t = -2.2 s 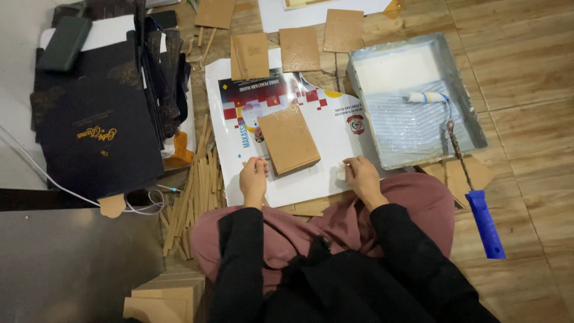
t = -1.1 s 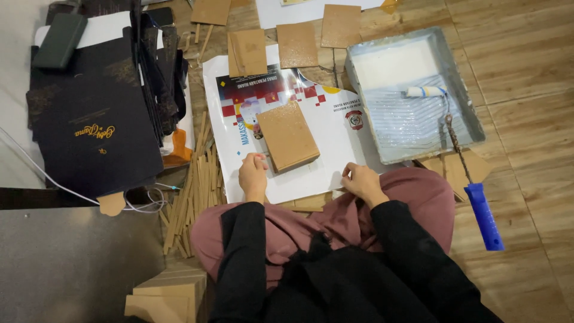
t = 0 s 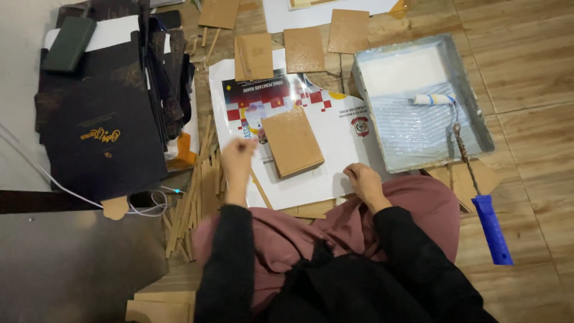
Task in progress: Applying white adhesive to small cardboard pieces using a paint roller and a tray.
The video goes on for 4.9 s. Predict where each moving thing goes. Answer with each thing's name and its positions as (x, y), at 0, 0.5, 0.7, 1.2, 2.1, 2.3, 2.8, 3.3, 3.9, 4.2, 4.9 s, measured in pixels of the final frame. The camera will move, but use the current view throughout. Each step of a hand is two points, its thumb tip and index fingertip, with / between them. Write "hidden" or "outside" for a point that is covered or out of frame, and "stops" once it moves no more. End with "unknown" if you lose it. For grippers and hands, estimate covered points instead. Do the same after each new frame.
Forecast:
paint roller with blue handle: (464, 154) (464, 154) (464, 154) (464, 154) (464, 154) (464, 154) (464, 154) (467, 156) (481, 155) (484, 151) (463, 156)
left hand: (253, 142)/(252, 147) (283, 171)/(276, 162) (282, 171)/(272, 159) (282, 170)/(271, 157) (259, 143)/(273, 148) (259, 144)/(275, 147) (260, 144)/(275, 147) (259, 150)/(277, 146) (260, 151)/(277, 148) (259, 151)/(276, 150) (262, 147)/(276, 150)
right hand: (347, 172)/(347, 172) (347, 174)/(345, 172) (347, 175)/(345, 173) (345, 175)/(343, 173) (334, 151)/(322, 150) (334, 152)/(324, 150) (337, 153)/(331, 148) (460, 185)/(481, 172) (492, 195)/(503, 171) (494, 194)/(495, 168) (369, 152)/(367, 143)

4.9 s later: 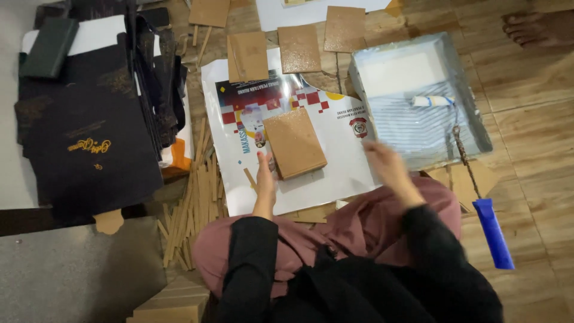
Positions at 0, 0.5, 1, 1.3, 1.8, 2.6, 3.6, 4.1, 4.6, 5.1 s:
glue-coated cardboard rectangle: (295, 143) (296, 141) (295, 142) (292, 140) (234, 111) (234, 121) stops
thin cardboard strip: (251, 181) (251, 181) (251, 181) (251, 181) (251, 181) (251, 181) (255, 185) (271, 161) (287, 135) (272, 143)
left hand: (258, 149)/(272, 151) (271, 152)/(276, 156) (273, 167)/(272, 159) (273, 167)/(271, 161) (220, 139)/(216, 133) (216, 149)/(197, 144) (257, 187)/(248, 186) (267, 160)/(266, 158) (267, 152)/(266, 146) (274, 157)/(268, 143)
right hand: (368, 153)/(366, 143) (328, 155)/(328, 148) (326, 155)/(325, 151) (329, 152)/(325, 149) (363, 169)/(363, 158) (358, 164)/(355, 156) (349, 172)/(343, 167) (284, 175)/(285, 167) (293, 151)/(295, 147) (281, 151)/(282, 147)

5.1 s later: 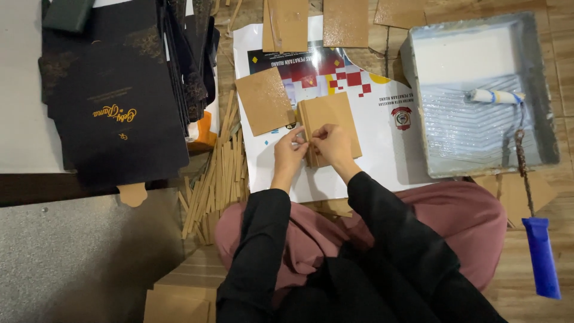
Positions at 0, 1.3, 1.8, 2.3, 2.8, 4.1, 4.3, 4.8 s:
thin cardboard strip: hidden hidden hidden hidden hidden (386, 189) (375, 179) (359, 177)
left hand: (306, 146)/(301, 130) (281, 143)/(272, 133) (263, 151)/(249, 141) (224, 167)/(216, 165) (219, 171)/(217, 173) (367, 199)/(353, 212) (361, 205)/(354, 212) (357, 213)/(346, 216)
right hand: (314, 141)/(316, 136) (331, 139)/(329, 136) (390, 168)/(386, 165) (370, 184)/(369, 177) (367, 188)/(365, 182) (365, 210)/(363, 208) (361, 198)/(360, 199) (356, 203)/(356, 202)

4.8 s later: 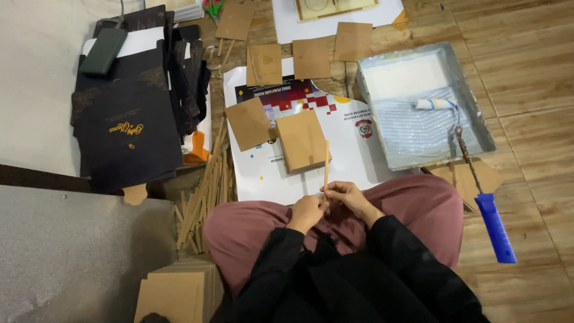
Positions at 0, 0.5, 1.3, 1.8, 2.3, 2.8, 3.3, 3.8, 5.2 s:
thin cardboard strip: (326, 172) (319, 158) (293, 144) stops
left hand: (330, 205)/(322, 211) (308, 181)/(308, 183) (292, 165)/(285, 148) (293, 167)/(287, 151) (285, 160)/(278, 148) (217, 183)/(216, 182) (200, 186)/(198, 186) (206, 171)/(207, 178) (282, 154)/(291, 161)
right hand: (326, 193)/(326, 192) (322, 175)/(324, 165) (301, 161)/(301, 155) (300, 164)/(299, 157) (302, 158)/(302, 155) (345, 178)/(341, 176) (343, 179)/(339, 176) (342, 181)/(338, 178) (306, 176)/(305, 175)

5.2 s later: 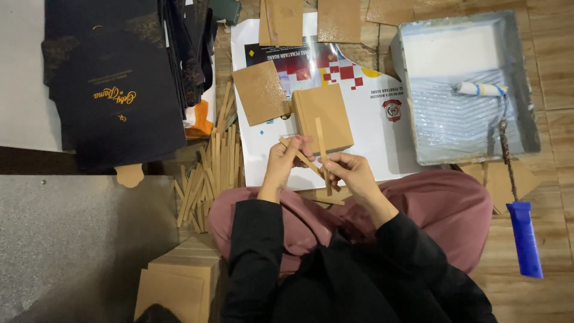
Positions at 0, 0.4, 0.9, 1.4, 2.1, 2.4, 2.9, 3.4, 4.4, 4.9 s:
thin cardboard strip: (324, 156) (321, 121) (315, 121) stops
thin cardboard strip: (308, 162) (282, 167) (299, 151) (305, 147) (319, 137) (325, 123) (321, 123) stops
left hand: (299, 135)/(307, 143) (262, 136)/(277, 142) (285, 132)/(286, 127) (287, 132)/(286, 131) (288, 130)/(287, 129) (298, 141)/(293, 128) (306, 143)/(301, 123) (303, 139)/(296, 123) (233, 149)/(234, 149) (232, 150)/(234, 151)
right hand: (325, 164)/(323, 162) (328, 125)/(332, 124) (320, 124)/(323, 125) (318, 124)/(323, 122) (316, 143)/(316, 141) (330, 129)/(333, 123) (321, 132)/(324, 127) (327, 123)/(326, 124) (374, 151)/(372, 150) (377, 153)/(374, 152)

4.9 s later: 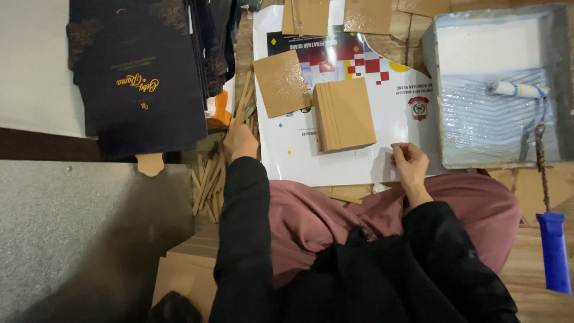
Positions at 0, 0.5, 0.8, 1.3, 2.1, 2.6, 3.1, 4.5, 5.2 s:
thin cardboard strip: (242, 104) (266, 136) (313, 145) (350, 119) (344, 114) stops
left hand: (246, 139)/(247, 141) (250, 114)/(253, 109) (298, 119)/(298, 119) (317, 126)/(316, 110) (323, 128)/(323, 107) (324, 128)/(323, 109) (329, 129)/(327, 112) (355, 153)/(333, 112) (355, 152)/(333, 111)
right hand: (396, 149)/(394, 148) (385, 142)/(383, 137) (318, 151)/(320, 141) (353, 117)/(356, 114) (345, 115)/(347, 110) (346, 116)/(347, 112) (349, 117)/(350, 112) (356, 116)/(357, 112) (354, 115)/(357, 112)

